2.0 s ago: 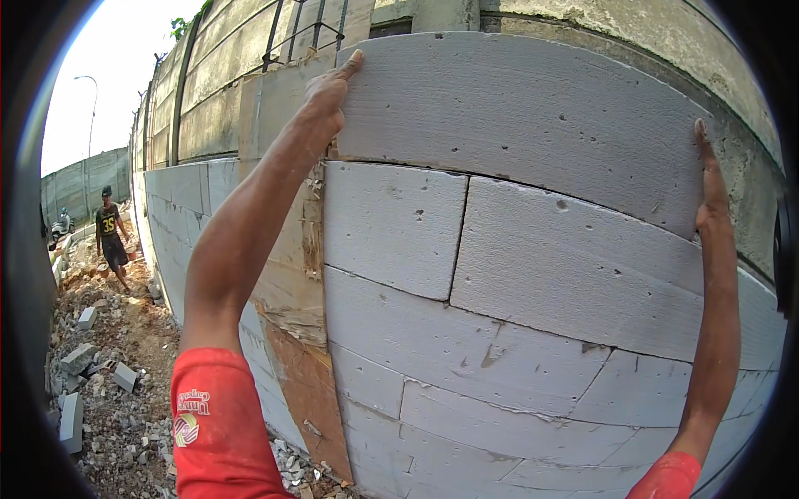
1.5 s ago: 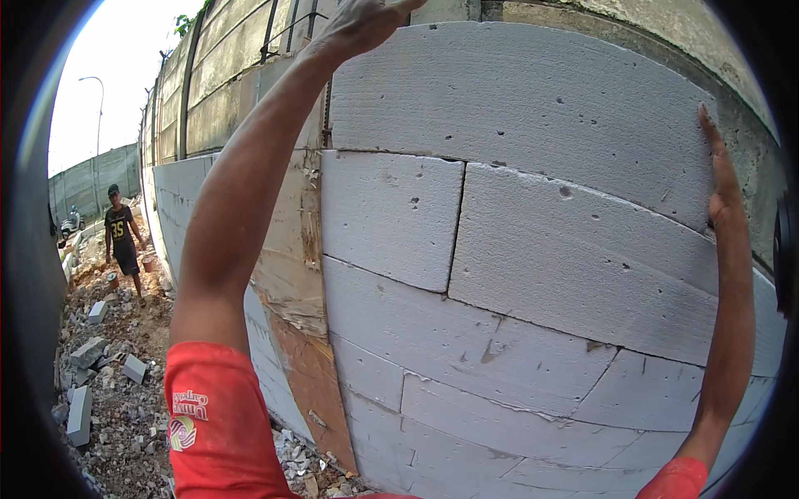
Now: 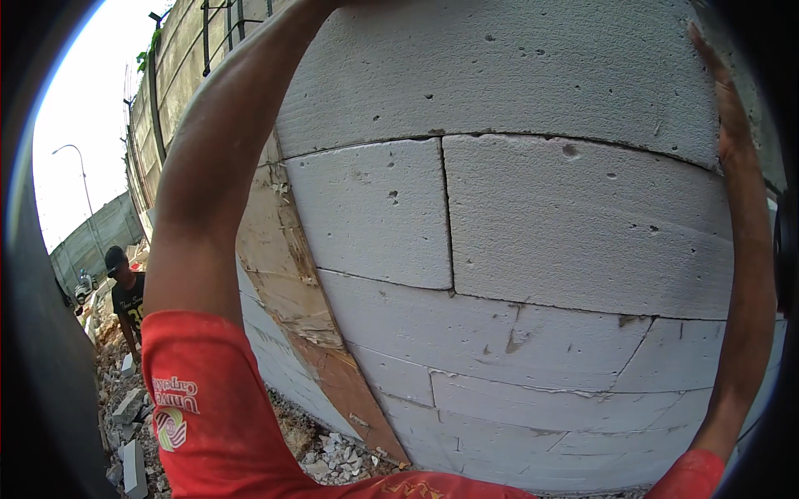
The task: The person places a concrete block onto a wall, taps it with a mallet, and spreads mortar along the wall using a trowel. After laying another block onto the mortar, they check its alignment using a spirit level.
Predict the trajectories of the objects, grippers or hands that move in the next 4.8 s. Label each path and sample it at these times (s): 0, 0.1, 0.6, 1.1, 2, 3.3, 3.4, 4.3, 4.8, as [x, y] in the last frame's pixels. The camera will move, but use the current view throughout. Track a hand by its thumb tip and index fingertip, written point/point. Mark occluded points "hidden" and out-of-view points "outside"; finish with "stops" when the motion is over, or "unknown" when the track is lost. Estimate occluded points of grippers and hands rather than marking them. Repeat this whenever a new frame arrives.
large light gray concrete block: [512, 60] [510, 61] [495, 54] [481, 46] [470, 59] [478, 50] [478, 49] [499, 47] [483, 51]
left hand: outside outside outside [410, 173]/[385, 131] outside/[337, 10] [320, 17]/[313, 26] [321, 17]/[311, 23] [303, 19]/[302, 34] [322, 6]/[313, 24]
right hand: [700, 48]/[671, 29] [697, 46]/[667, 27] [674, 14]/[653, 15] [655, 6]/[637, 13] [651, 5]/[620, 20] outside/[653, 14] outside/[652, 12] [722, 188]/[717, 169] [724, 196]/[723, 185]

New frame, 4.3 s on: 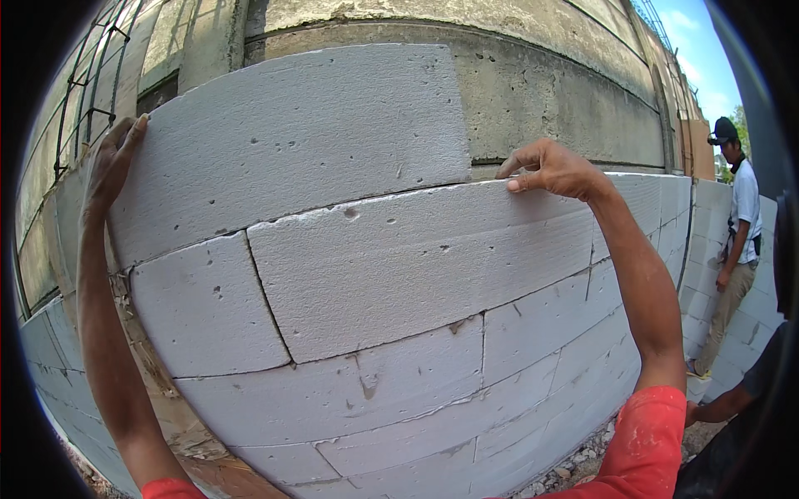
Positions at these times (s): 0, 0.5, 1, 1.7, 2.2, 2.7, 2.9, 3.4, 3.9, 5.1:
left hand: [138, 118]/[134, 134] [154, 105]/[144, 122] [176, 173]/[146, 113] [206, 77]/[187, 95] [316, 275]/[295, 219] [309, 273]/[285, 222] [352, 259]/[332, 206] [374, 246]/[343, 197] [164, 159]/[138, 144] [221, 97]/[200, 71]
right hand: [507, 187]/[501, 175] [508, 192]/[507, 184] [442, 157]/[449, 149] [438, 105]/[440, 149] [443, 106]/[440, 135] [434, 124]/[451, 155] [438, 141]/[454, 152] [464, 200]/[438, 137] [458, 191]/[438, 148] [459, 182]/[456, 131]

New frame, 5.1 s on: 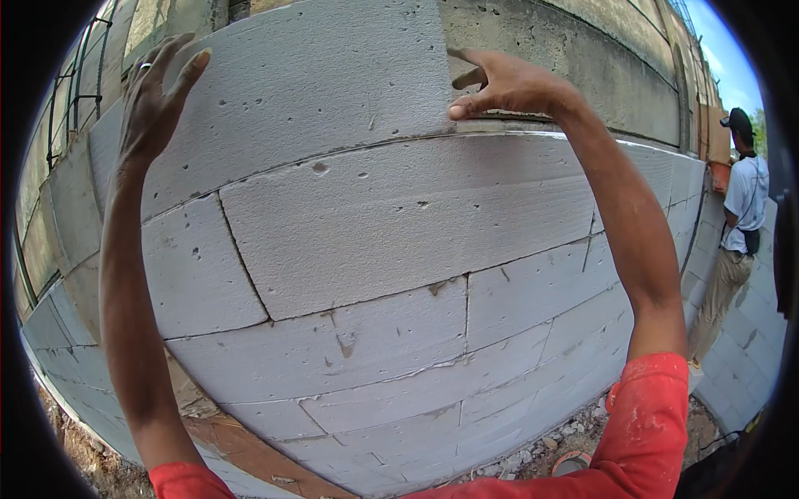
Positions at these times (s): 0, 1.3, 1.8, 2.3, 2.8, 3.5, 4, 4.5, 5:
green-handled mallet: hidden outside outside [568, 407] [487, 177] [476, 175] [514, 19] outside outside
left hand: [201, 59]/[183, 37] [476, 428]/[470, 394] outside [428, 284]/[423, 228] [355, 66]/outside [353, 66]/outside [288, 22]/outside [224, 15]/[227, 19] [211, 29]/[215, 29]
right hand: [452, 134]/[456, 81] outside outside [549, 431]/[546, 434] [486, 225]/[506, 185] [481, 222]/[500, 179] [515, 52]/[515, 44] outside outside

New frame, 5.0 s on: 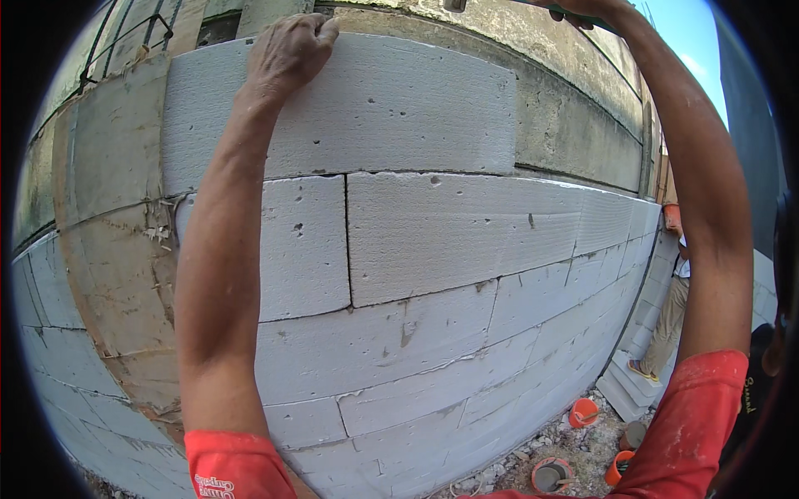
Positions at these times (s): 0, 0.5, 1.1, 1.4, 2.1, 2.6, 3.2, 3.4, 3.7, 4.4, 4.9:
green-handled mallet: [506, 1] outside [474, 12] [540, 29] [546, 38] [501, 6] [461, 27] [479, 18] [490, 12] outside [258, 3]
left hand: [337, 22]/[325, 23] [332, 22]/[320, 27] [326, 15]/[315, 18] [414, 85]/[403, 67] [511, 177]/[509, 173] [441, 202]/[441, 169] [445, 209]/[439, 176] [454, 212]/[439, 175] [301, 100]/[292, 66] [400, 59]/[356, 25] [406, 57]/[364, 25]
right hand: outside outside [497, 8]/outside [552, 44]/[555, 45] [577, 66]/[575, 53] [529, 16]/[524, 5] [497, 28]/[481, 20] [510, 26]/[501, 12] [521, 26]/[511, 16] outside outside

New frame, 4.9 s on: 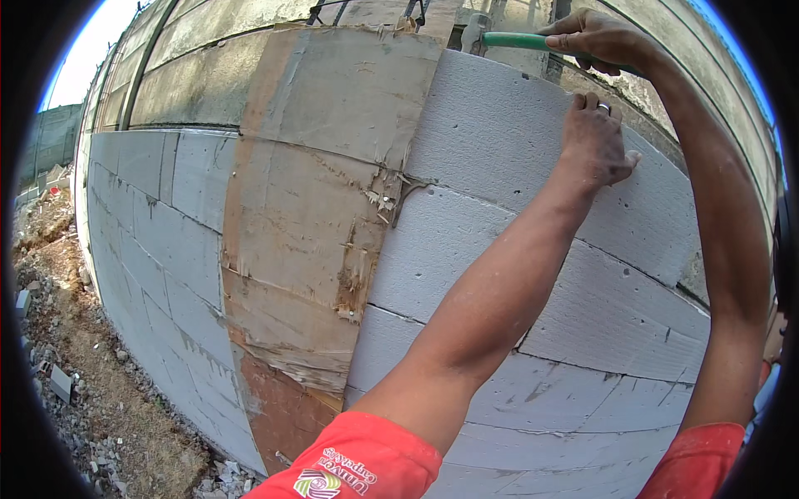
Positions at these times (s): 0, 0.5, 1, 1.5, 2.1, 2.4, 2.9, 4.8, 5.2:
green-handled mallet: [522, 41] [530, 13] [549, 15] [652, 192] [668, 347] [641, 307] [653, 309] hidden hidden
left hand: [636, 154]/[607, 107] [641, 154]/[611, 103] [641, 155]/[612, 106] [632, 152]/[608, 104] [614, 179]/[595, 101] [602, 191]/[590, 100] [599, 190]/[593, 99] unknown
right hand: [558, 37]/[551, 32] [561, 27]/[557, 21] [576, 28]/[577, 20] [677, 83]/[676, 58] [676, 363]/[670, 363] [653, 326]/[656, 325] [663, 327]/[660, 332] outside unknown

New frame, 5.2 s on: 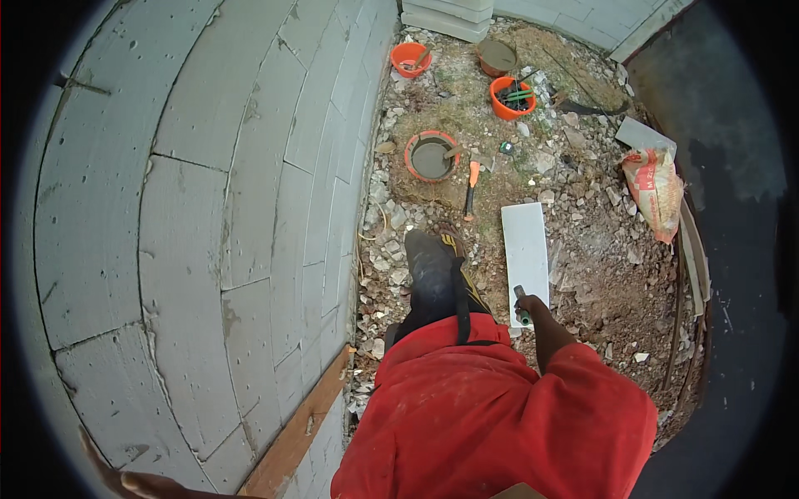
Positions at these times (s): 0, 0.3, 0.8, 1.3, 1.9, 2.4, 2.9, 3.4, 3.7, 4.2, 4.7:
green-handled mallet: [523, 307] [475, 236] [497, 197] hidden hidden hidden hidden hidden hidden hidden hidden
left hand: [163, 422]/[124, 381] [384, 355]/[383, 364] [430, 331]/[421, 350] [368, 256]/[363, 258] [287, 341]/[274, 338] [401, 360]/[409, 363] [427, 334]/[436, 325] [294, 309]/[305, 273] [290, 363]/[281, 328] [308, 366]/[282, 373] [296, 384]/[291, 332]
right hand: [505, 301]/[507, 302] [478, 245]/[486, 251] [492, 263]/[503, 263] [448, 176]/[439, 169] [265, 313]/[281, 320] [360, 183]/[361, 185] [378, 174]/[382, 176] [270, 260]/[278, 271] [286, 338]/[293, 342] [273, 371]/[299, 392] [293, 384]/[268, 364]

